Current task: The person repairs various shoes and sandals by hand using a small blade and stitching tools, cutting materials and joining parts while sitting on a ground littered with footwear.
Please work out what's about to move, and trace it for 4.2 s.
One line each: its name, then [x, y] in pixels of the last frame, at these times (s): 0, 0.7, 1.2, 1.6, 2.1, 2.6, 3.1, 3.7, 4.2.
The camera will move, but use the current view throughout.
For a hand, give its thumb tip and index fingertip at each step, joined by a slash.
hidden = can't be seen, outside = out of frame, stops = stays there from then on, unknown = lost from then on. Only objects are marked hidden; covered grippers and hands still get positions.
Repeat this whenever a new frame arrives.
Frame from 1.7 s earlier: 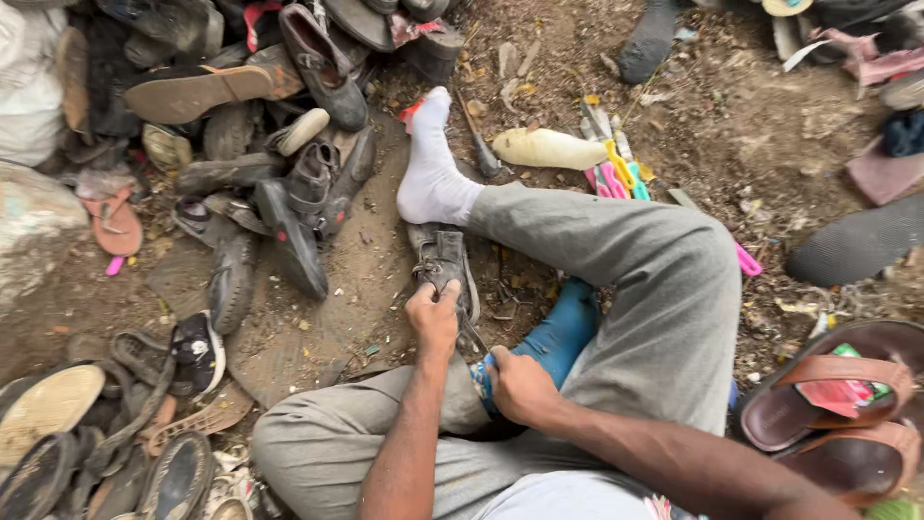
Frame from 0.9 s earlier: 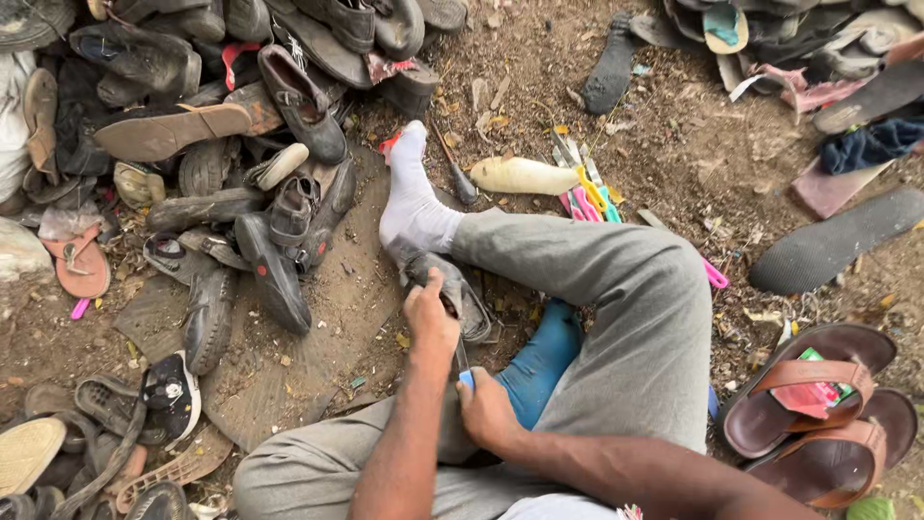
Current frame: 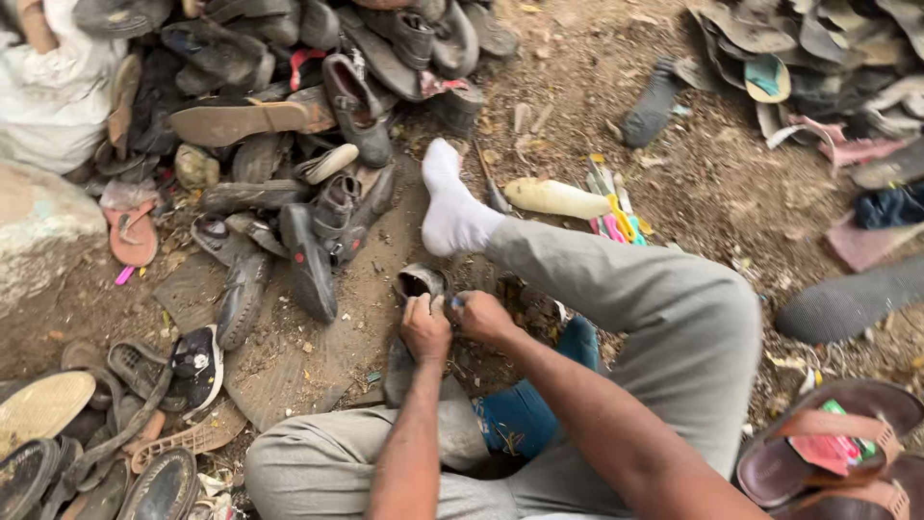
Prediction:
small knife with blue handle: [456, 302] [442, 324] [460, 355] [451, 313] [447, 305] [459, 357] [452, 384] [441, 338] [437, 339]
worn gray shoe upper: [416, 311] [402, 302] [407, 312] [405, 315] [407, 305] [411, 317] [403, 327] [379, 321] [378, 335]
left hand: [441, 294]/[435, 298] [414, 291]/[414, 301] [424, 345]/[409, 346] [437, 324]/[429, 327] [435, 319]/[423, 330] [424, 321]/[420, 335] [385, 331]/[399, 323] [409, 325]/[391, 334] [405, 333]/[397, 353]
right hand: [455, 304]/[457, 304] [444, 336]/[445, 332] [461, 360]/[462, 356] [458, 318]/[453, 310] [448, 308]/[451, 310] [452, 368]/[465, 371] [451, 391]/[460, 393] [451, 351]/[449, 339] [450, 351]/[435, 337]

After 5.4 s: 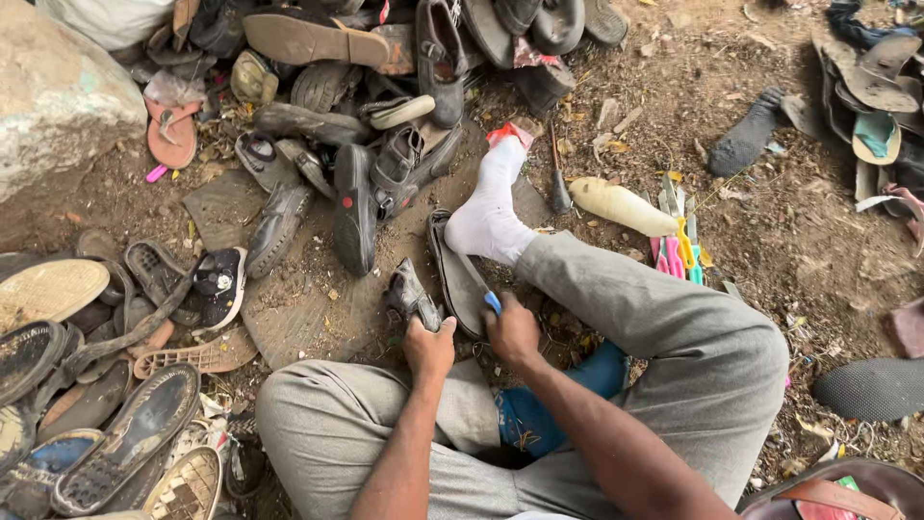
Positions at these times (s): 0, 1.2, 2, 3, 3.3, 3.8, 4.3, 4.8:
small knife with blue handle: [487, 293] [502, 304] [502, 292] [514, 276] [501, 284] [517, 267] [519, 275] [503, 294]
worn gray shoe upper: [413, 298] [417, 295] [388, 296] hidden hidden hidden hidden hidden
dark gray shoe sole: [459, 277] [459, 277] [459, 277] [448, 302] [10, 380] stops
black shoe with red dot on sole: [355, 209] [355, 209] [355, 209] [355, 209] [355, 209] [414, 251] [426, 272] [435, 273]
left hand: [451, 318]/[429, 318] [457, 323]/[438, 315] [398, 309]/[393, 305] [420, 298]/[420, 306] [234, 331]/[206, 321] [439, 268]/[445, 279] [415, 299]/[424, 264] [452, 291]/[436, 287]
right hand: [482, 308]/[495, 304] [517, 317]/[509, 302] [513, 299]/[503, 294] [519, 284]/[511, 280] [509, 290]/[500, 284] [525, 281]/[515, 275] [527, 290]/[517, 278] [506, 303]/[508, 289]

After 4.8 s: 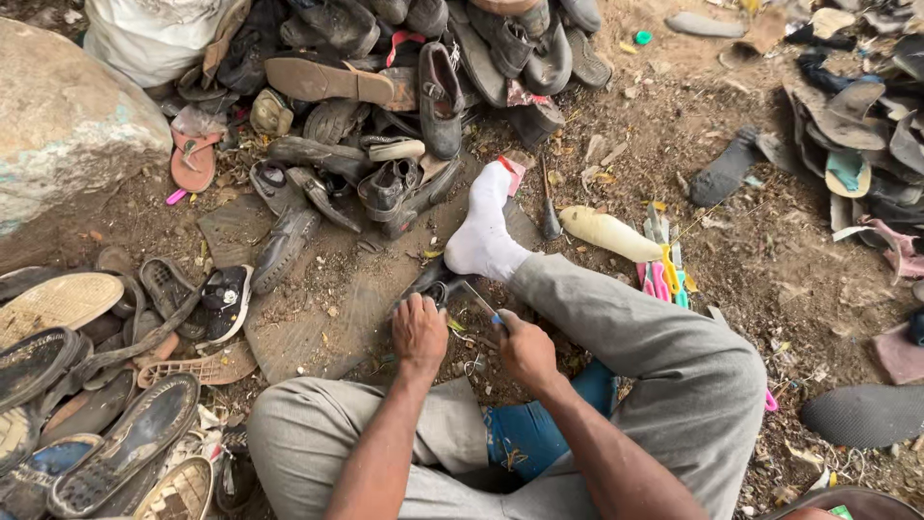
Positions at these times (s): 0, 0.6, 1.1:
small knife with blue handle: [492, 315] [464, 305] [467, 336]
right hand: [494, 323]/[498, 311] [474, 322]/[472, 315] [469, 336]/[468, 336]

